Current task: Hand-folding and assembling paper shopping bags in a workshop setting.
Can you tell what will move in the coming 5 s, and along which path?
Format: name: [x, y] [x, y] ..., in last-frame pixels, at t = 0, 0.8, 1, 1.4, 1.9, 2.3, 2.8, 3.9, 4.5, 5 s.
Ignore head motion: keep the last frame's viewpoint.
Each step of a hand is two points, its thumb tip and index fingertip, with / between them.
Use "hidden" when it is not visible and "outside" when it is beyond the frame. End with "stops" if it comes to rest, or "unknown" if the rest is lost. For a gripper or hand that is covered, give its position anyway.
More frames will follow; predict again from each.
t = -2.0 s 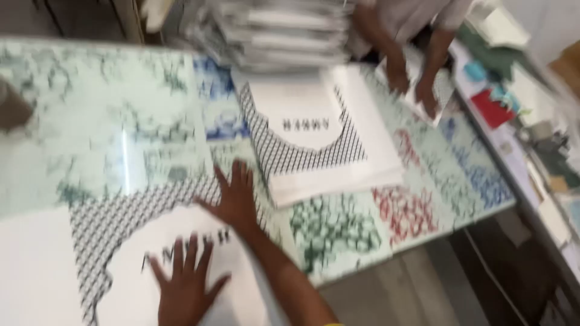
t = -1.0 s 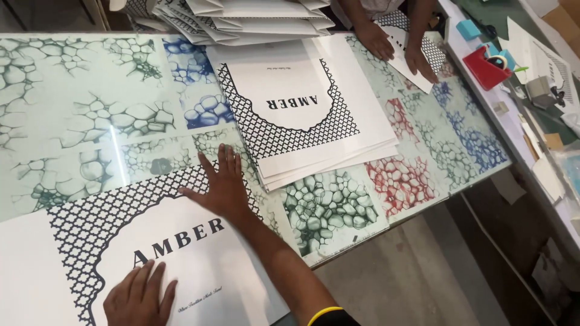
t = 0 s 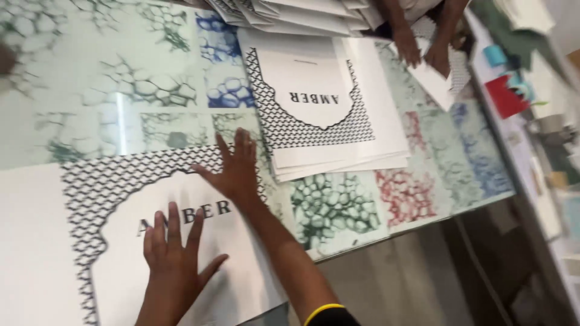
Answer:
left hand: [225, 258]/[203, 217] [39, 202]/[70, 181] [61, 196]/[88, 175] [70, 186]/[31, 153] [59, 150]/[16, 126] [68, 164]/[27, 137] [72, 173]/[34, 145] [72, 174]/[34, 147] [70, 174]/[32, 147] [65, 174]/[30, 144]
right hand: [194, 169]/[220, 132] [190, 168]/[204, 129] [190, 168]/[207, 130] [194, 168]/[214, 132] [273, 166]/[292, 144] [226, 189]/[250, 158] [226, 194]/[253, 164] [516, 182]/[501, 143] outside/[563, 113] [431, 22]/[401, 22]

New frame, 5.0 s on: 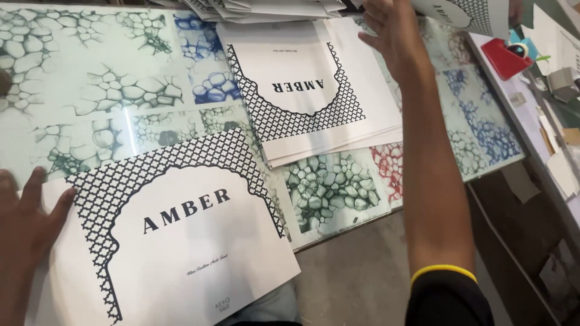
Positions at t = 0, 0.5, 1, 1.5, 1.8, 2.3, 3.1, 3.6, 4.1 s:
right hand: outside outside outside outside/[366, 4] outside/[367, 6] [425, 1]/[379, 20] [417, 20]/[373, 34] [502, 36]/[467, 34] [563, 230]/[539, 228]

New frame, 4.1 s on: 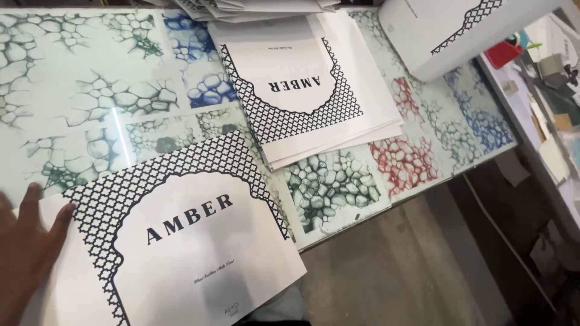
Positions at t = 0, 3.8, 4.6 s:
left hand: [71, 210]/[30, 194] [56, 215]/[16, 191] [56, 214]/[17, 196]

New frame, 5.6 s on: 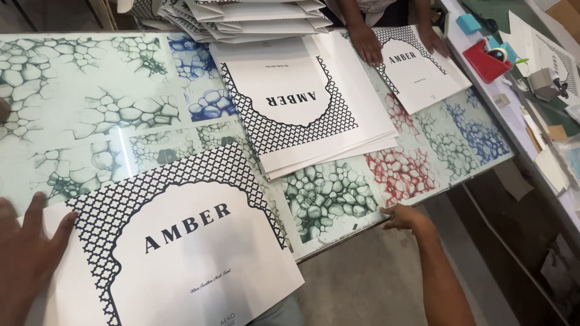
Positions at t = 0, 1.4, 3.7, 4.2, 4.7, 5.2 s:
right hand: [383, 231]/[381, 209] [369, 226]/[385, 222] unknown

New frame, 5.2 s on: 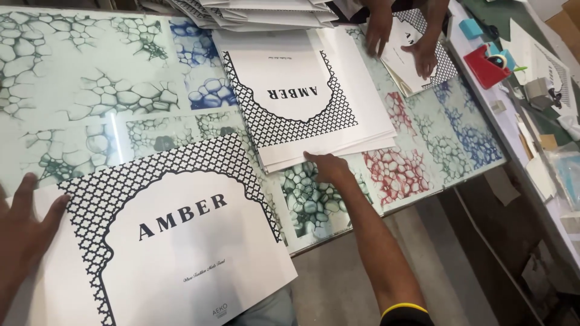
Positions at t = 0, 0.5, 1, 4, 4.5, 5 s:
white AMBER paper bag with black lattice arch: [169, 245] [169, 245] [169, 245] [136, 262] [195, 260] [196, 242]
left hand: [68, 200]/[26, 176] [70, 191]/[31, 173] [68, 193]/[41, 183] [67, 280]/outside unknown
right hand: [317, 181]/[305, 152] [396, 77]/[441, 39] outside [39, 194]/[60, 184] outside outside/[0, 154]

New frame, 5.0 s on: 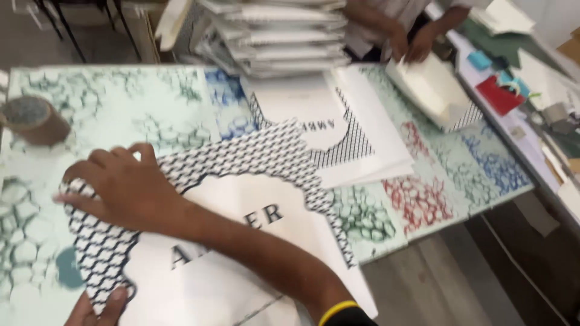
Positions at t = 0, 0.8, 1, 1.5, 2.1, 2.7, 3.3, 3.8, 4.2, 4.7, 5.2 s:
white AMBER paper bag with black lattice arch: [227, 258] [161, 266] [164, 268] [187, 270] [170, 267] [164, 269] [166, 270] [166, 270] [166, 270] [169, 280] [179, 248]
left hand: [123, 285]/[117, 266] [74, 273]/[62, 255] [75, 275]/[62, 259] [105, 283]/[91, 267] [83, 288]/[69, 276] [69, 285]/[56, 274] [111, 246]/[117, 220] [99, 227]/[74, 199] [122, 312]/[94, 282] outside [68, 297]/[75, 292]
right hand: [64, 205]/[73, 180] [230, 153]/[239, 139] [272, 140]/[270, 128] [259, 145]/[253, 142] [264, 129]/[264, 122] [214, 193]/[228, 163] [224, 202]/[229, 166] [233, 249]/[246, 213] [248, 262]/[264, 229] [250, 244]/[265, 210] [261, 221]/[274, 196]

